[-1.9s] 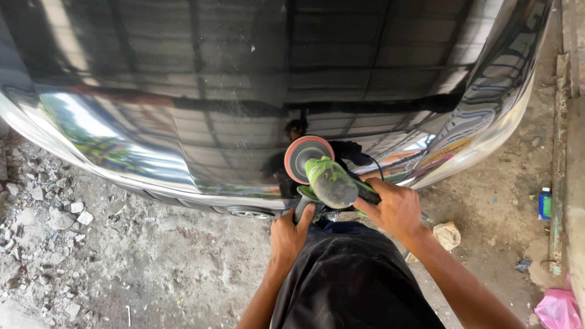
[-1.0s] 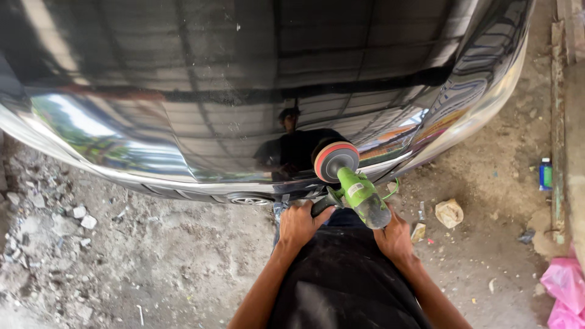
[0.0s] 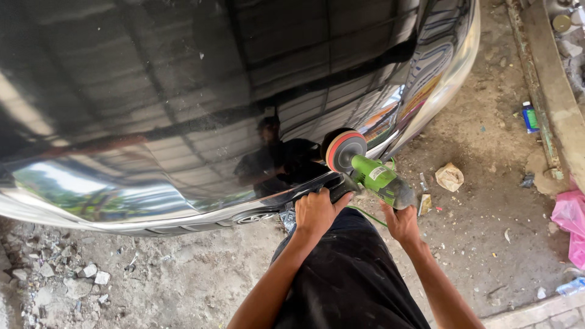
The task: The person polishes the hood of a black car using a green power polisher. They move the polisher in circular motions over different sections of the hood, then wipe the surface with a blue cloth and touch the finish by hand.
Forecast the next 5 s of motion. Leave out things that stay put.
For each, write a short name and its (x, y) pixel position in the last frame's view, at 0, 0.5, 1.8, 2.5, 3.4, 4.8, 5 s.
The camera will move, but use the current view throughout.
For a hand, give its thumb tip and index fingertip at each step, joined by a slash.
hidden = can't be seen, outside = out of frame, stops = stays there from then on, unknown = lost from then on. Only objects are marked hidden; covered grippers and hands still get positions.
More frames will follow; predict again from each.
green power polisher: (368, 172) (372, 167) outside (355, 15) outside (368, 102) (362, 128)
left hand: (349, 195)/(324, 202) (357, 192)/(331, 199) outside/(299, 44) (349, 50)/(337, 86) outside (361, 135)/(347, 155) (352, 157)/(338, 165)
right hand: (385, 201)/(385, 195) (389, 199)/(389, 197) outside (388, 31)/(407, 19) outside (405, 121)/(419, 110) (393, 147)/(406, 138)

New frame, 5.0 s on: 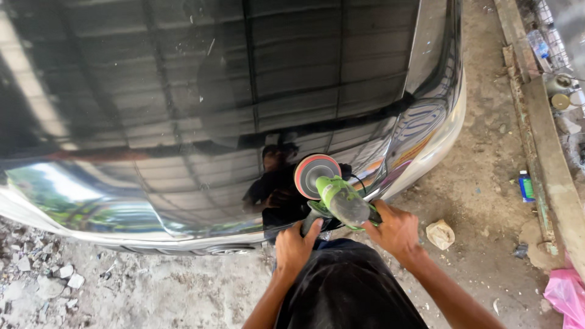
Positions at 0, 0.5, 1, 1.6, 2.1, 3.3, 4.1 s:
green power polisher: (335, 193) (287, 219) (351, 200) (342, 184) (340, 83) (382, 40) (372, 130)
blue-grey cloth: outside outside outside outside outside (220, 50) (313, 170)
left hand: (319, 221)/(308, 224) (276, 248)/(265, 263) (325, 223)/(303, 221) (314, 207)/(293, 198) (292, 91)/(278, 86) (262, 87)/(243, 58) (322, 204)/(332, 163)
right hand: (361, 215)/(375, 208) (312, 248)/(317, 216) (352, 235)/(359, 221) (340, 210)/(346, 196) (337, 113)/(348, 95) (357, 65)/(376, 44) (348, 155)/(354, 148)

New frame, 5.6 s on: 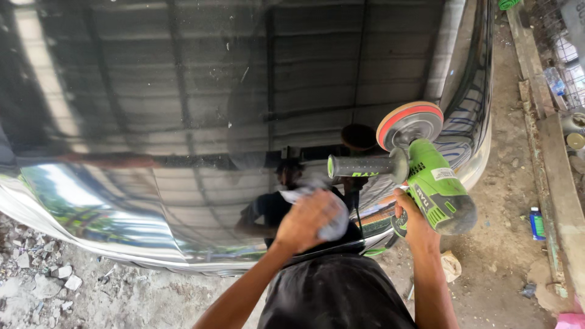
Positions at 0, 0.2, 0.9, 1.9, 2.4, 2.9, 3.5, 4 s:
green power polisher: (429, 173) (427, 171) (420, 130) (425, 168) (441, 207) (424, 187) (416, 131) (444, 149)
blue-grey cloth: (324, 212) (259, 174) (332, 57) (278, 214) (284, 208) (334, 228) outside (339, 99)
left hand: (322, 240)/(337, 208) (296, 194)/(271, 171) (356, 99)/(351, 59) (299, 242)/(306, 208) (282, 189)/(232, 161) (345, 208)/(335, 183) (332, 6)/outside (354, 120)/(359, 92)
right hand: (397, 193)/(404, 186) (395, 191)/(402, 187) (389, 150)/(395, 145) (391, 191)/(398, 196) (405, 227)/(413, 225) (394, 210)/(400, 209) (392, 145)/(395, 149) (413, 170)/(418, 171)

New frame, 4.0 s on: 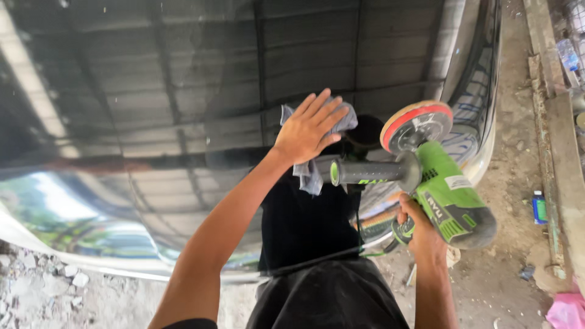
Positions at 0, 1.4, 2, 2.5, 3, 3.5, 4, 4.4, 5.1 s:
green power polisher: (439, 175) (414, 192) (447, 203) (478, 272) (533, 319) (450, 251) (376, 105) (342, 68) (361, 86)
blue-grey cloth: (315, 134) (246, 68) (263, 151) (300, 251) (371, 247) (220, 209) outside outside outside
left hand: (340, 137)/(345, 106) (266, 72)/(273, 39) (286, 160)/(290, 127) (306, 258)/(319, 244) (367, 258)/(388, 248) (218, 201)/(197, 195) outside outside outside
right hand: (403, 197)/(409, 198) (377, 216)/(377, 224) (402, 221)/(403, 221) (430, 285)/(438, 283) (472, 321)/(482, 314) (407, 272)/(416, 264) (348, 130)/(361, 113) (336, 76)/(345, 62) (352, 111)/(354, 95)

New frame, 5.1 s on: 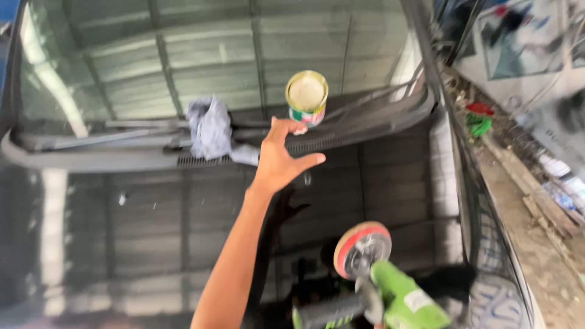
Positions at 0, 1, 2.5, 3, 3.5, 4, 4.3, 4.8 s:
green power polisher: (395, 292) outside outside outside outside outside outside outside
left hand: (317, 158)/(301, 131) outside outside outside outside outside outside outside
right hand: (390, 321)/(389, 301) outside outside outside outside outside outside outside

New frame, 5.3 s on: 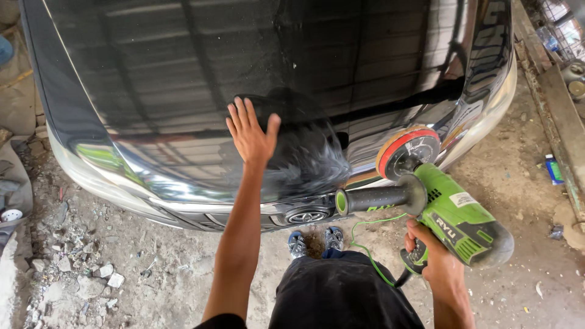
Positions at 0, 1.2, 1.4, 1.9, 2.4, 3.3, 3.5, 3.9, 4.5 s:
green power polisher: (439, 196) (411, 234) (411, 220) (358, 203) (338, 197) (315, 202) (308, 205) (283, 210) (265, 214)
left hand: (284, 118)/(250, 99) (365, 195)/(374, 193) (362, 227)/(358, 214) (340, 229)/(329, 218) (314, 210)/(297, 202) (294, 217)/(278, 213) (287, 221)/(270, 217) (263, 228)/(245, 227) (246, 234)/(229, 238)
right hand: (412, 223)/(416, 218) (409, 255)/(414, 240) (405, 246)/(410, 230) (356, 225)/(362, 215) (328, 213)/(339, 202) (307, 224)/(319, 213) (301, 227)/(307, 219) (280, 233)/(287, 226) (266, 238)/(288, 224)

